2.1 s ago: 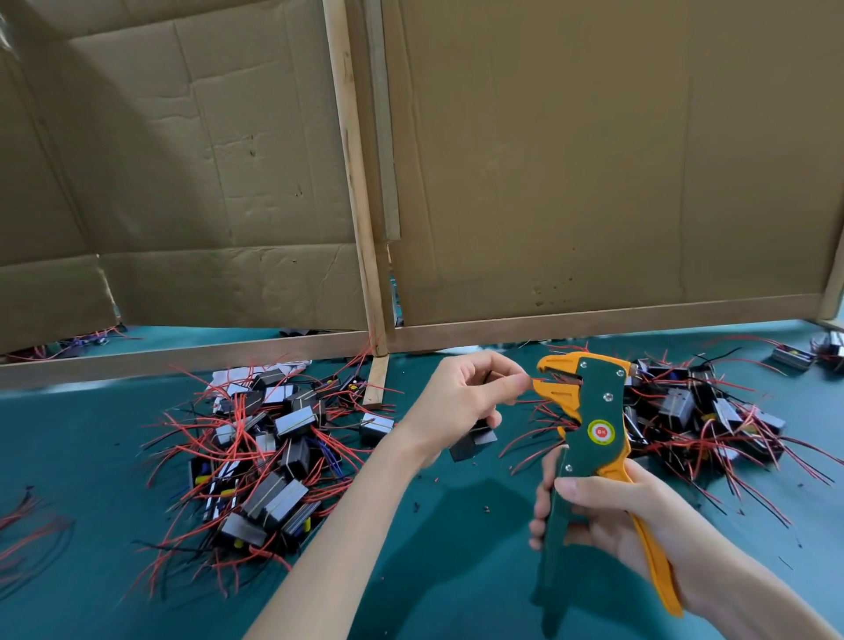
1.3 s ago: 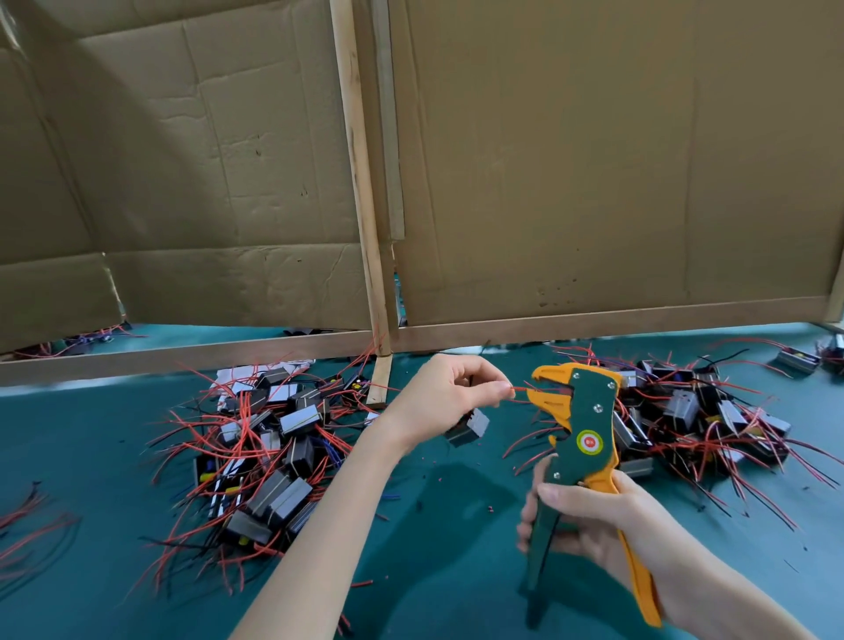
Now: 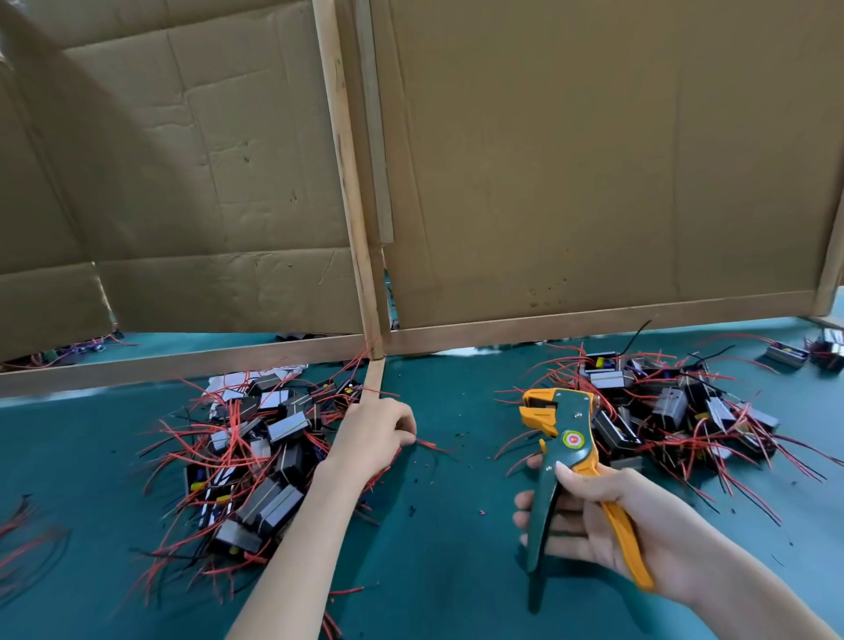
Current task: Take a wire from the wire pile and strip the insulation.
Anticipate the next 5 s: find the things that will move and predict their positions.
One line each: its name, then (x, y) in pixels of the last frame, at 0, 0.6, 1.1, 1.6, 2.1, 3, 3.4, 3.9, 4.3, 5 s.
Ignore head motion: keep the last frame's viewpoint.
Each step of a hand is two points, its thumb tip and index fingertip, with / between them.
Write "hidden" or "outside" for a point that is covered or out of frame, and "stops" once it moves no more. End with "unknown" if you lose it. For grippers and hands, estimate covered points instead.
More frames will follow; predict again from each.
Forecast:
green and orange wire stripper: (570, 451) (581, 443) (587, 440) (583, 439) (570, 445) (575, 448) (580, 457) (596, 444) (583, 442) (578, 451)
small black module with red wires: hidden (458, 427) (460, 447) (478, 445) (450, 417) (440, 426) (448, 429) (459, 436) (446, 417) hidden
left hand: (411, 435)/(414, 433) (444, 381)/(442, 388) (413, 444)/(466, 447) (486, 419)/(485, 422) (487, 372)/(491, 385) (500, 385)/(504, 390) (483, 363)/(486, 385) (481, 369)/(481, 404) (475, 369)/(486, 404) (504, 377)/(514, 395)
right hand: (552, 479)/(521, 471) (545, 475)/(536, 468) (551, 473)/(540, 459) (546, 481)/(532, 466) (528, 507)/(520, 470) (540, 539)/(522, 479) (504, 518)/(535, 520) (528, 488)/(551, 510) (528, 491)/(523, 481) (537, 531)/(517, 494)

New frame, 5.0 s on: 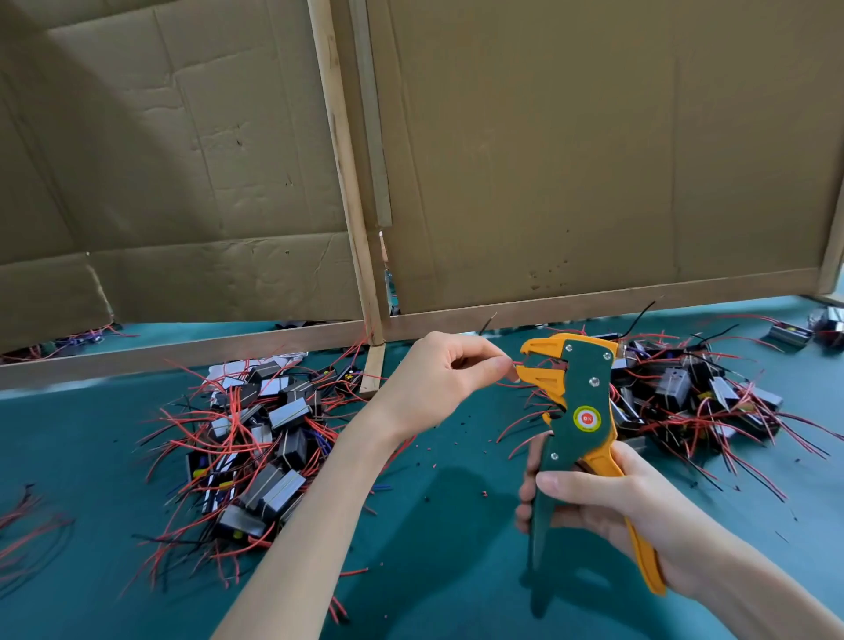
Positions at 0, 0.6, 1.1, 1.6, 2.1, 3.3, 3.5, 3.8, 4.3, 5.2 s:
green and orange wire stripper: (582, 430) (583, 445) (568, 436) (564, 443) (562, 445) (579, 434) (579, 434) (580, 427) (590, 422) (576, 433)
small black module with red wires: hidden hidden (452, 397) (501, 383) (550, 368) stops
small black module with red wires: hidden hidden hidden hidden hidden (440, 453) (440, 453) (450, 452) (450, 399) (451, 407)
left hand: (506, 358)/(516, 376) (503, 376)/(515, 396) (465, 349)/(478, 366) (549, 347)/(602, 334) (346, 383)/(343, 373) (370, 403)/(422, 426) (426, 388)/(448, 391) (484, 433)/(485, 426) (483, 356)/(483, 355) (506, 366)/(506, 377)
right hand: (541, 510)/(520, 474) (529, 512)/(543, 501) (527, 503)/(513, 481) (557, 492)/(521, 472) (555, 502)/(511, 468) (563, 480)/(535, 456) (561, 476)/(528, 458) (555, 489)/(528, 465) (541, 470)/(530, 452) (539, 515)/(519, 484)

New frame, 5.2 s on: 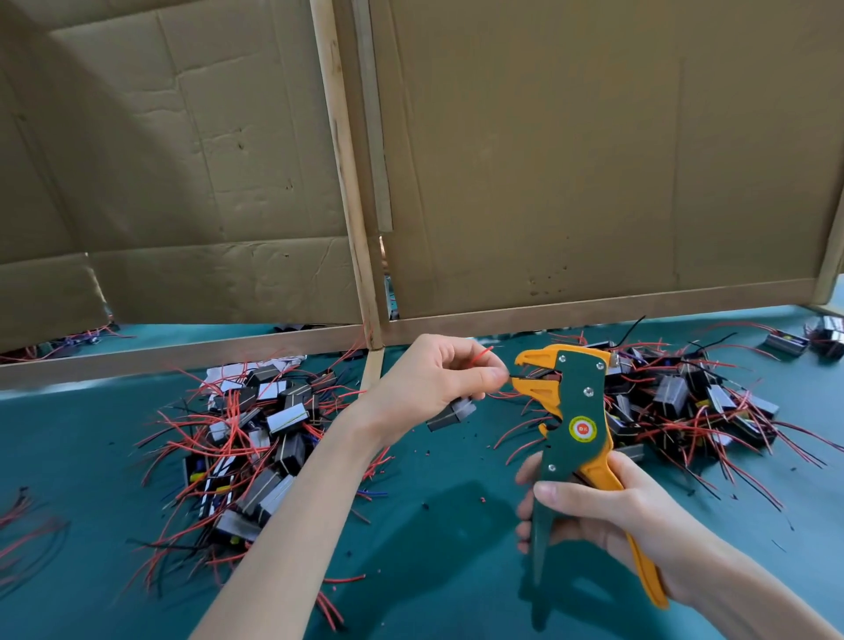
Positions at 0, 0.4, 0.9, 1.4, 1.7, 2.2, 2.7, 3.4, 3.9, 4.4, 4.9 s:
green and orange wire stripper: (576, 441) (581, 447) (592, 435) (581, 441) (581, 442) (578, 446) (570, 458) (569, 455) (560, 455) (573, 449) (582, 442)
small black module with red wires: (451, 413) (452, 414) (472, 423) (455, 404) (456, 405) (450, 422) (435, 428) (433, 436) (502, 403) (569, 370) (569, 370)
left hand: (506, 373)/(507, 384) (506, 374)/(506, 385) (495, 372)/(516, 388) (506, 374)/(506, 357) (515, 375)/(511, 372) (503, 388)/(513, 385) (492, 402)/(501, 400) (483, 409)/(490, 402) (528, 309)/(531, 310) (410, 369)/(419, 350) (320, 350)/(329, 345)
right hand: (539, 523)/(518, 491) (534, 536)/(529, 505) (528, 500)/(549, 513) (535, 523)/(519, 492) (532, 525)/(519, 496) (534, 528)/(522, 502) (534, 551)/(526, 516) (515, 523)/(535, 534) (526, 525)/(517, 520) (540, 499)/(524, 497) (548, 486)/(532, 484)

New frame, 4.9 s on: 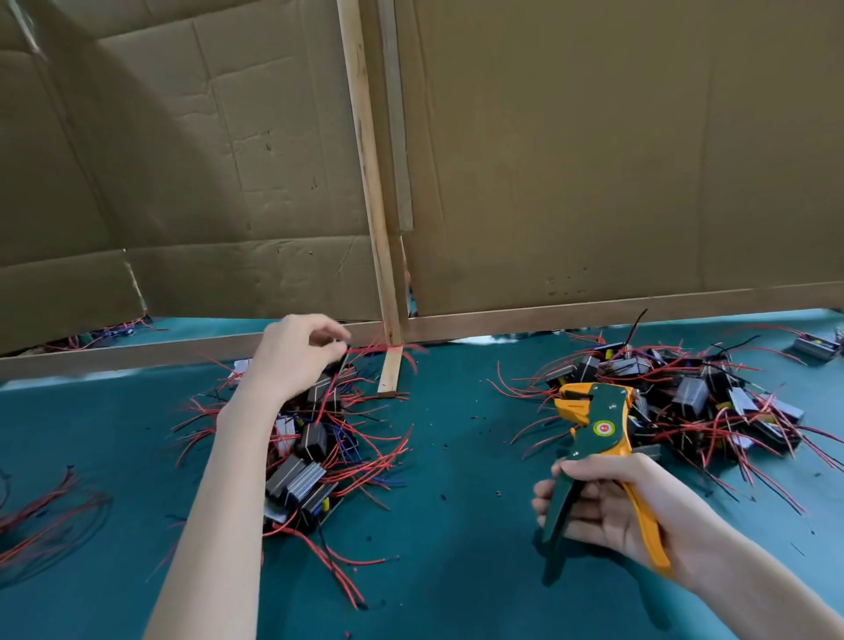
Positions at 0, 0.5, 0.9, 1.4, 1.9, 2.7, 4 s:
green and orange wire stripper: (597, 439) (601, 441) (604, 440) (603, 440) (606, 440) (598, 432) (586, 458)
small black module with red wires: (332, 363) (457, 426) (456, 430) (463, 436) (468, 429) (478, 415) (452, 428)
left hand: (343, 344)/(352, 340) (461, 405)/(458, 407) (421, 418)/(466, 410) (435, 433)/(439, 419) (485, 465)/(501, 450) (504, 373)/(491, 365) (505, 394)/(506, 398)
right hand: (563, 481)/(546, 479) (565, 481)/(551, 481) (565, 477)/(552, 477) (566, 477)/(551, 475) (569, 476)/(555, 475) (555, 486)/(538, 475) (534, 523)/(549, 518)

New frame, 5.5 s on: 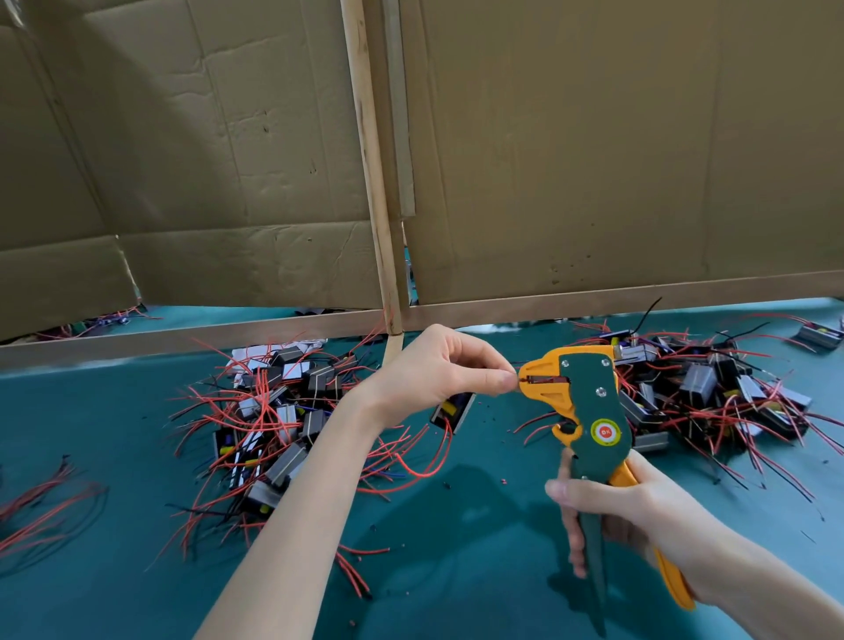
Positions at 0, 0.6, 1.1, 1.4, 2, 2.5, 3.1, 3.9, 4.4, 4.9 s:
green and orange wire stripper: (600, 445) (592, 436) (591, 436) (587, 440) (589, 441) (593, 438) (599, 422) (604, 419) (608, 420) (607, 427)
small black module with red wires: (452, 410) (510, 327) (654, 330) stops
small black module with red wires: hidden hidden hidden hidden hidden (378, 316) (462, 371) (458, 405) (468, 406) (467, 411)
left hand: (510, 381)/(516, 384) (516, 281)/(522, 282) (504, 362)/(527, 349) (311, 376)/(309, 378) (317, 370)/(309, 365) (380, 285)/(389, 291) (478, 334)/(493, 327) (496, 336)/(509, 361) (534, 353)/(532, 366) (533, 360)/(531, 374)
right hand: (544, 509)/(563, 509) (552, 504)/(542, 493) (563, 479)/(549, 490) (559, 481)/(550, 494) (560, 485)/(546, 493) (561, 478)/(549, 490) (565, 469)/(545, 474) (562, 468)/(546, 473) (575, 482)/(548, 475) (568, 494)/(549, 485)

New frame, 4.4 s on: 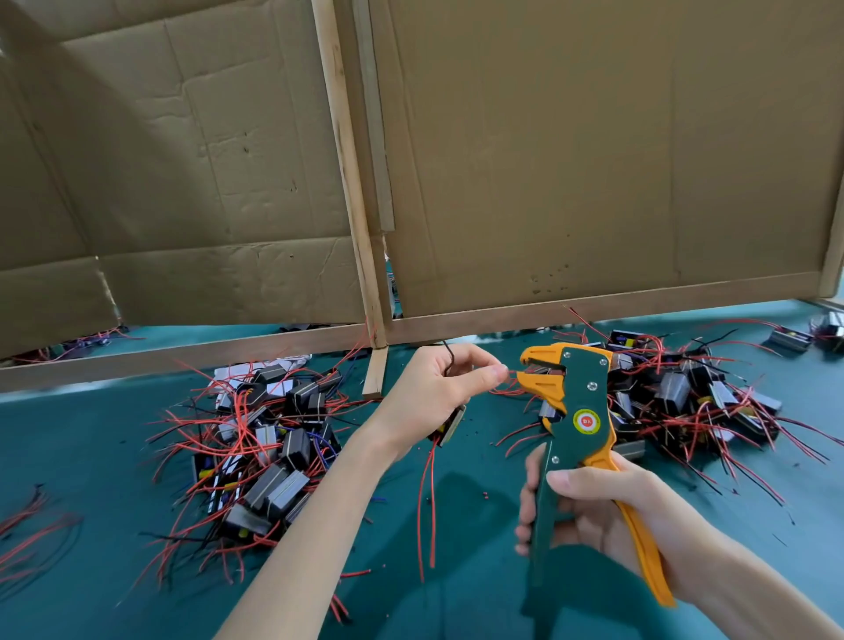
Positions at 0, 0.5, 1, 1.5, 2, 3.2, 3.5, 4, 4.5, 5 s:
green and orange wire stripper: (580, 434) (579, 441) (579, 442) (581, 449) (588, 428) (574, 448) (568, 464) (560, 447) (577, 442) (572, 447)
small black module with red wires: (446, 424) (444, 428) (440, 432) (431, 433) (440, 425) (416, 432) (410, 434) (459, 414) (504, 395) (546, 378)
left hand: (509, 368)/(507, 382) (507, 376)/(506, 390) (510, 376)/(514, 393) (501, 388)/(504, 401) (458, 342)/(460, 375) (501, 385)/(504, 402) (485, 406)/(488, 412) (449, 355)/(457, 372) (604, 300)/(626, 278) (341, 416)/(362, 421)
right hand: (548, 497)/(525, 490) (541, 510)/(526, 501) (542, 509)/(529, 503) (534, 524)/(547, 518) (551, 499)/(528, 479) (542, 522)/(531, 515) (522, 537)/(536, 519) (530, 522)/(508, 509) (549, 495)/(524, 486) (544, 492)/(515, 485)

